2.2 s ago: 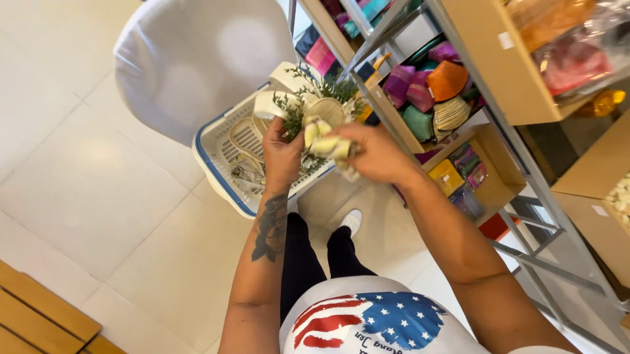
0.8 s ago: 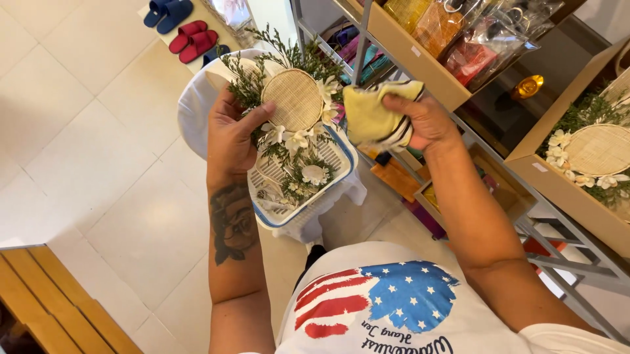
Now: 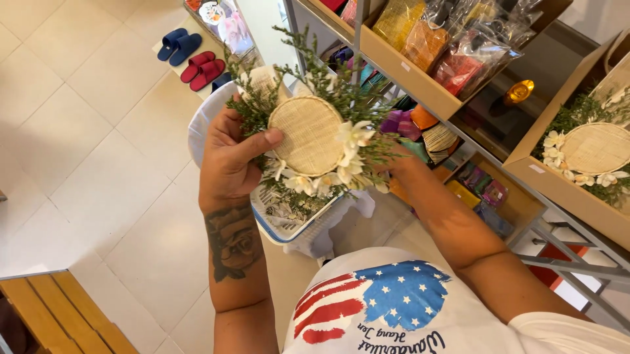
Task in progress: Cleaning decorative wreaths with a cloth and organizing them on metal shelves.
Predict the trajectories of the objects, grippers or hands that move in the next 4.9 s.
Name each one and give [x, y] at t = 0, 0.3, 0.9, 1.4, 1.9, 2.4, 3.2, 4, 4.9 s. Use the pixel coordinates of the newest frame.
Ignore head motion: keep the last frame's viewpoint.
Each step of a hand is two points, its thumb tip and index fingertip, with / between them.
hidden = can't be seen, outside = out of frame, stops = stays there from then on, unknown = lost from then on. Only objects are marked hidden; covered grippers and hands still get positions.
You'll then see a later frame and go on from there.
yellow cloth with dark stripes: hidden hidden [326, 168] [338, 176] [559, 194] outside outside outside [497, 194]
floral wreath with woven disc and ribbon: [307, 136] [375, 140] [450, 178] [494, 213] [453, 180] [623, 193] [540, 142] stops
left hand: [277, 138]/[259, 103] [347, 143]/[329, 100] [433, 205]/[415, 154] [457, 239]/[457, 206] [493, 203]/[504, 171] outside outside outside [487, 187]/[477, 161]
right hand: [347, 160]/[335, 147] [350, 160]/[333, 141] [379, 134]/[339, 109] [336, 170]/[336, 120] [545, 207]/[553, 168] outside outside outside [522, 175]/[525, 156]

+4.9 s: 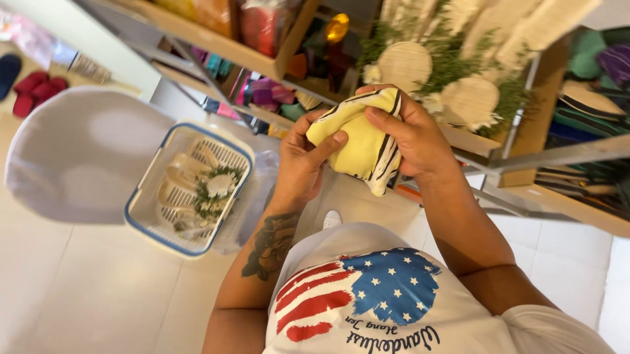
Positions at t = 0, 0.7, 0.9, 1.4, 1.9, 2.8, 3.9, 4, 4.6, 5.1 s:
yellow cloth with dark stripes: [358, 138] [235, 185] [241, 185] [256, 189] [252, 181] [245, 163] [173, 135] [187, 145] [136, 168] [139, 167]
floral wreath with woven disc and ribbon: [219, 186] [219, 186] [219, 186] [235, 186] [229, 185] [217, 174] [154, 154] [152, 158] [135, 160] [149, 158]
left hand: [346, 135]/[332, 112] [200, 186]/[208, 189] [221, 205]/[216, 209] [227, 193]/[220, 204] [231, 199]/[220, 204] [218, 181]/[212, 191] [164, 169]/[155, 169] [158, 171]/[152, 173] [161, 175]/[152, 171] [158, 170]/[151, 168]
right hand: [368, 111]/[366, 92] [236, 188]/[241, 172] [242, 184]/[248, 171] [257, 186]/[265, 175] [252, 174]/[259, 167] [244, 161]/[251, 149] [179, 139]/[172, 120] [189, 142]/[182, 124] [138, 161]/[123, 144] [143, 166]/[136, 148]

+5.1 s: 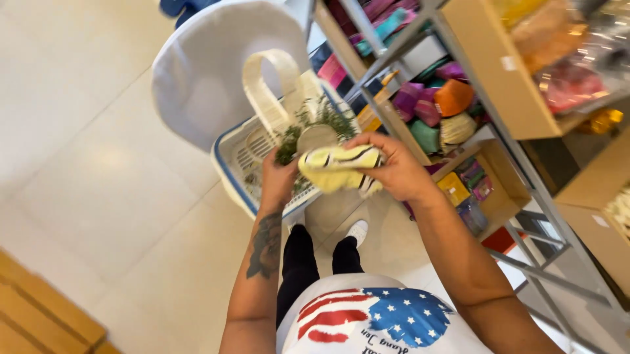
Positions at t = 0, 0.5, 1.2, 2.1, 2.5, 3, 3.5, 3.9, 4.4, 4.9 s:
yellow cloth with dark stripes: [340, 168] [463, 218] [617, 288] [629, 256] [623, 255] outside [592, 264] [591, 264] [601, 271] [579, 257]
floral wreath with woven disc and ribbon: [317, 141] [394, 127] [576, 171] [569, 147] [557, 135] [543, 143] stops
left hand: [311, 153]/[299, 143] [434, 154]/[430, 131] outside outside [597, 192]/outside [612, 217]/outside [616, 188]/outside [609, 195]/outside [600, 206]/outside [582, 266]/[622, 227]
right hand: [348, 171]/[346, 146] [468, 227]/[470, 206] [627, 298]/outside outside outside outside [591, 269]/[614, 242] [590, 269]/[613, 240] [600, 276]/[624, 247] [580, 257]/[604, 235]

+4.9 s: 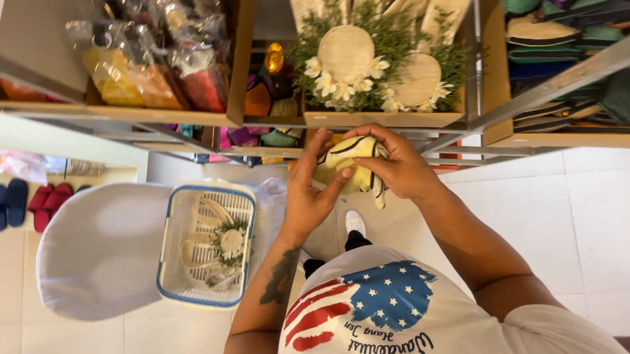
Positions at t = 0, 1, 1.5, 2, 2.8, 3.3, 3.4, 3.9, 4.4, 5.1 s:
yellow cloth with dark stripes: [352, 163] [211, 255] [220, 252] [199, 244] [49, 314] [63, 289] [90, 266] [91, 289] [184, 289] [388, 213]
floral wreath with woven disc and ribbon: [232, 242] [232, 242] [232, 242] [214, 266] [98, 291] [90, 297] [85, 301] [90, 292] [117, 277] [343, 159]
left hand: [352, 172]/[323, 130] [209, 269]/[203, 267] [208, 269]/[210, 277] [200, 274]/[196, 277] [93, 309]/[79, 309] [77, 322]/[56, 320] [72, 327]/[53, 323] [74, 320]/[60, 314] [104, 298]/[71, 288] [324, 182]/[309, 154]
right hand: [354, 162]/[347, 132] [204, 256]/[208, 246] [215, 247]/[220, 241] [196, 246]/[196, 236] [62, 318]/[36, 313] [77, 290]/[46, 281] [84, 268]/[78, 248] [95, 286]/[74, 280] [182, 295]/[159, 270] [385, 218]/[390, 175]

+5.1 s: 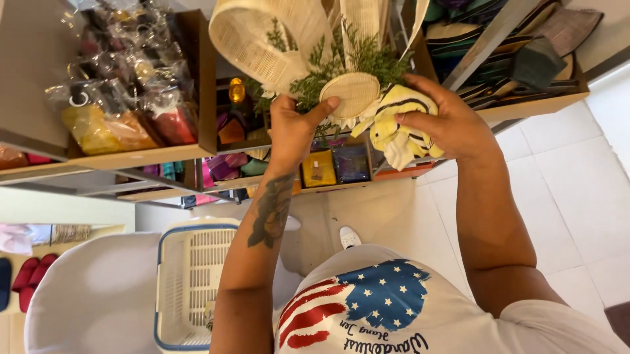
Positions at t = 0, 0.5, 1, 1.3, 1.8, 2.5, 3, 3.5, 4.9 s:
yellow cloth with dark stripes: [402, 124] [412, 103] [405, 111] [405, 105] [372, 123] [362, 121] [362, 124] [363, 119] [364, 125]
floral wreath with woven disc and ribbon: [349, 94] [370, 60] [369, 70] [368, 78] stops
left hand: [337, 104]/[319, 79] [359, 62]/[338, 29] [364, 71]/[310, 37] [362, 87]/[328, 56] [337, 107]/[295, 76] [322, 107]/[284, 79] [261, 96]/[245, 84] [252, 73]/[210, 65] [307, 122]/[307, 114]
right hand: [399, 128]/[397, 87] [413, 99]/[412, 61] [399, 112]/[413, 72] [402, 113]/[411, 66] [377, 136]/[369, 95] [363, 132]/[364, 98] [362, 135]/[362, 101] [371, 134]/[359, 98] [372, 143]/[367, 108]

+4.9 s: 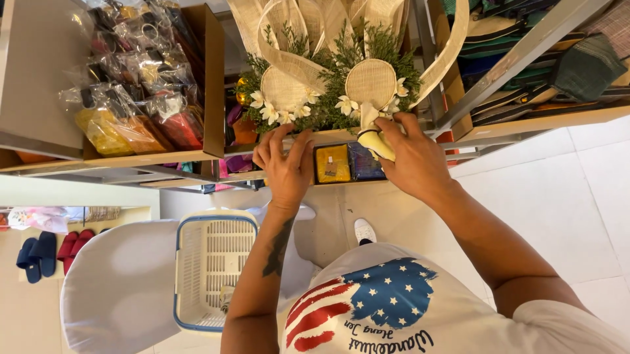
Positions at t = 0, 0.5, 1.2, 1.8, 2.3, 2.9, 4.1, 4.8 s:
yellow cloth with dark stripes: [375, 141] [372, 157] [379, 187] [383, 195] [373, 206] [351, 212] [361, 170] [434, 38]
left hand: [313, 138]/[312, 130] [305, 152]/[298, 136] [310, 170]/[265, 162] [315, 171]/[271, 163] [321, 181]/[299, 174] [325, 199]/[334, 194] [319, 198]/[311, 171] [358, 10]/outside
right hand: [383, 160]/[378, 121] [382, 178]/[372, 136] [375, 186]/[368, 168] [382, 197]/[374, 178] [380, 211]/[366, 193] [350, 211]/[340, 197] [369, 164]/[367, 142] [433, 28]/outside

